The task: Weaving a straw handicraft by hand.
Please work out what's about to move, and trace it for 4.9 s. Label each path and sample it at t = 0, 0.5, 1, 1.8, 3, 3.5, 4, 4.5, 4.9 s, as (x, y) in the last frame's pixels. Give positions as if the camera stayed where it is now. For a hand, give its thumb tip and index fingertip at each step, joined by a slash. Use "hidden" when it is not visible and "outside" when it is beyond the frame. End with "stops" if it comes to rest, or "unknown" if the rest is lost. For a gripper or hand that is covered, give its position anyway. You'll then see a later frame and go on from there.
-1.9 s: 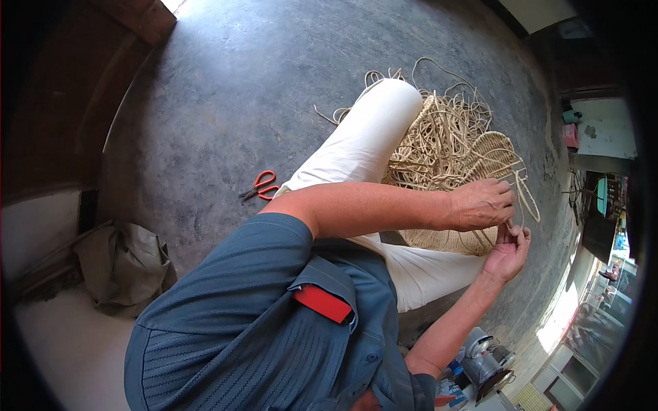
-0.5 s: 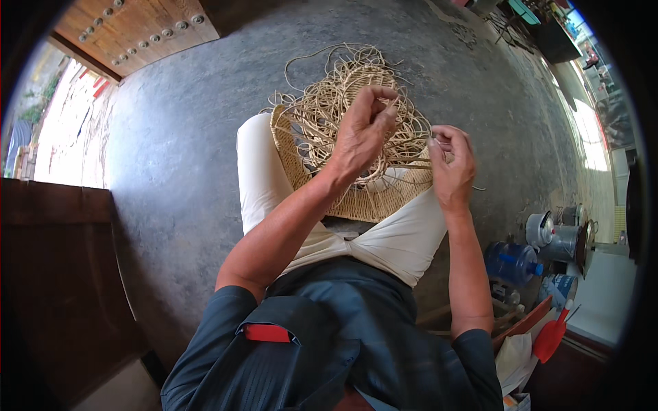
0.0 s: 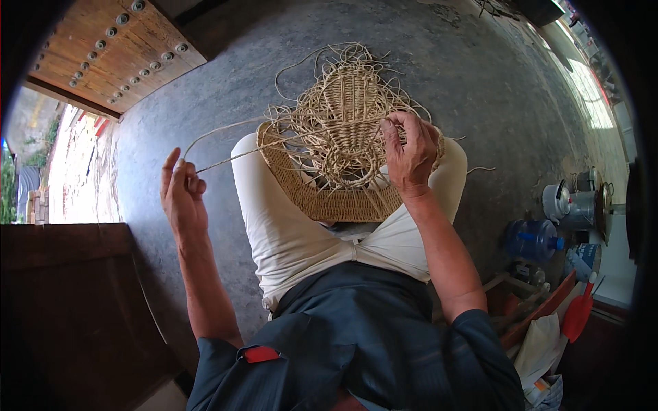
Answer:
twisted straw cord: (247, 152) (348, 249) (391, 182) (384, 143) (386, 161) (387, 162) (367, 172) (367, 173) (264, 126)
left hand: (180, 165)/(178, 150) (295, 227)/(294, 226) (370, 119)/(366, 111) (306, 120)/(303, 117) (349, 109)/(326, 70) (328, 113)/(322, 83) (307, 80)/(304, 75) (319, 102)/(319, 74) (220, 138)/(223, 123)
right hand: (384, 122)/(390, 118) (386, 116)/(397, 119) (386, 119)/(389, 115) (375, 136)/(370, 115) (357, 144)/(363, 115) (360, 142)/(359, 115) (346, 144)/(334, 113) (342, 141)/(335, 113) (339, 136)/(331, 113)

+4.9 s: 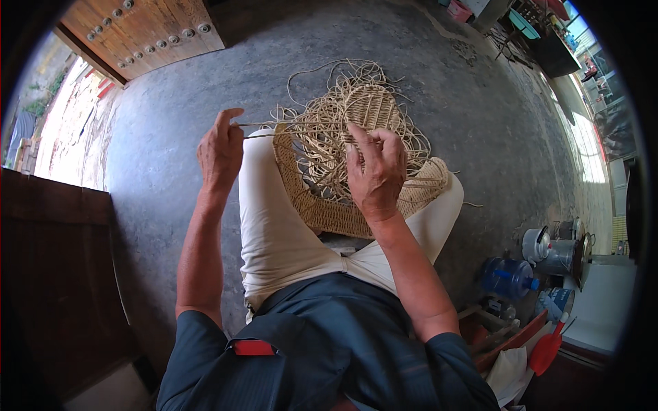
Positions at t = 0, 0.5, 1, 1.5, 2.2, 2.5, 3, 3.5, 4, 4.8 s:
twisted straw cord: (278, 123) (222, 143) (335, 125) (334, 119) (260, 121) (301, 122) (349, 75) (369, 131) (366, 133) (431, 129)
left hand: (232, 126)/(238, 112) (157, 132)/(170, 130) (324, 134)/(325, 126) (327, 111)/(319, 90) (239, 144)/(243, 146) (351, 135)/(350, 128) (358, 125)/(351, 127) (365, 136)/(361, 128) (365, 142)/(361, 132) (368, 147)/(377, 133)
right hand: (352, 149)/(350, 126) (343, 133)/(349, 132) (350, 128)/(357, 130) (343, 138)/(348, 130) (355, 131)/(362, 130) (379, 129)/(383, 129) (381, 112)/(384, 107) (375, 129)/(383, 121) (371, 132)/(379, 131) (462, 136)/(463, 132)

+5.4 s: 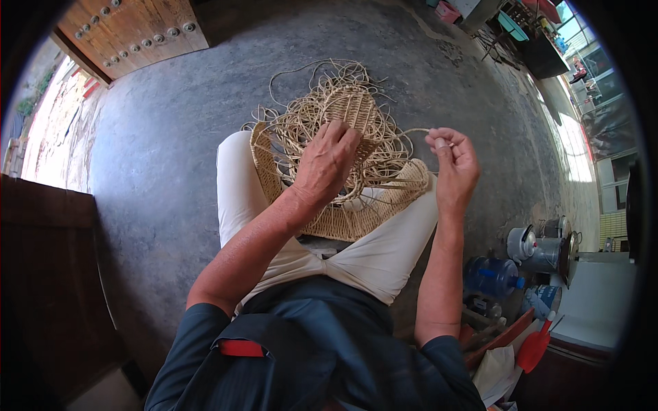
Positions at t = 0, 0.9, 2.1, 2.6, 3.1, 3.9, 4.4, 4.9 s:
twisted straw cord: (413, 130) (372, 106) (405, 109) (447, 146) (383, 145) (383, 143) (309, 137) (285, 46)
left hand: (355, 144)/(355, 137) (355, 146)/(358, 136) (363, 144)/(363, 138) (381, 138)/(372, 139) (378, 139)/(369, 137) (375, 148)/(388, 127) (273, 141)/(264, 138) outside/(241, 24)
right hand: (444, 137)/(442, 130) (370, 130)/(378, 101) (404, 143)/(406, 138) (465, 164)/(470, 162) (385, 146)/(383, 135) (380, 142)/(389, 132) (362, 154)/(357, 136) (352, 165)/(360, 133)

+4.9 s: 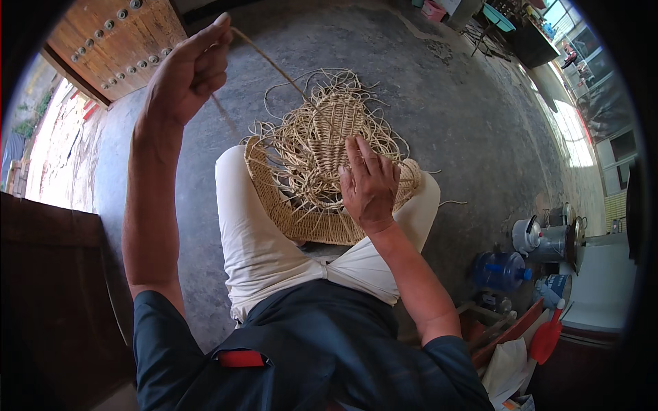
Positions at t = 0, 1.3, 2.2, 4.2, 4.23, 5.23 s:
twisted straw cord: (269, 62) (403, 148) (379, 173) (308, 77) (316, 76) (369, 94)
left hand: (221, 22)/(227, 44) (346, 128)/(336, 106) (311, 123)/(317, 107) (303, 117)/(302, 98) (302, 120)/(295, 104) (333, 147)/(333, 139)
right hand: (345, 170)/(350, 138) (340, 168)/(350, 136) (339, 168)/(347, 137) (329, 138)/(330, 135) (329, 138)/(331, 135) (350, 141)/(354, 124)

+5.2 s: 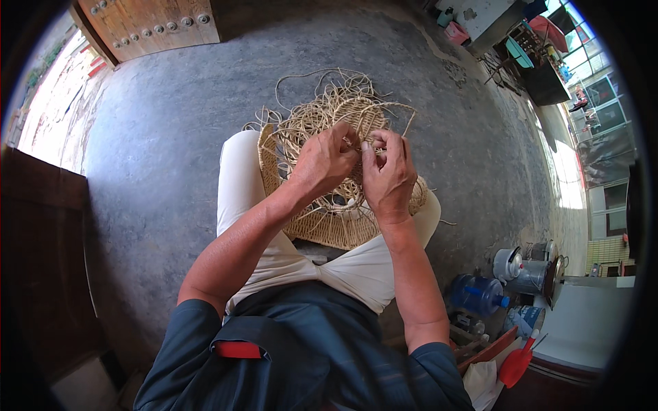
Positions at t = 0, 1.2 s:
twisted straw cord: (396, 105) (437, 120)
left hand: (350, 150)/(351, 142) (357, 157)/(368, 145)
right hand: (368, 147)/(376, 132) (456, 160)/(457, 155)

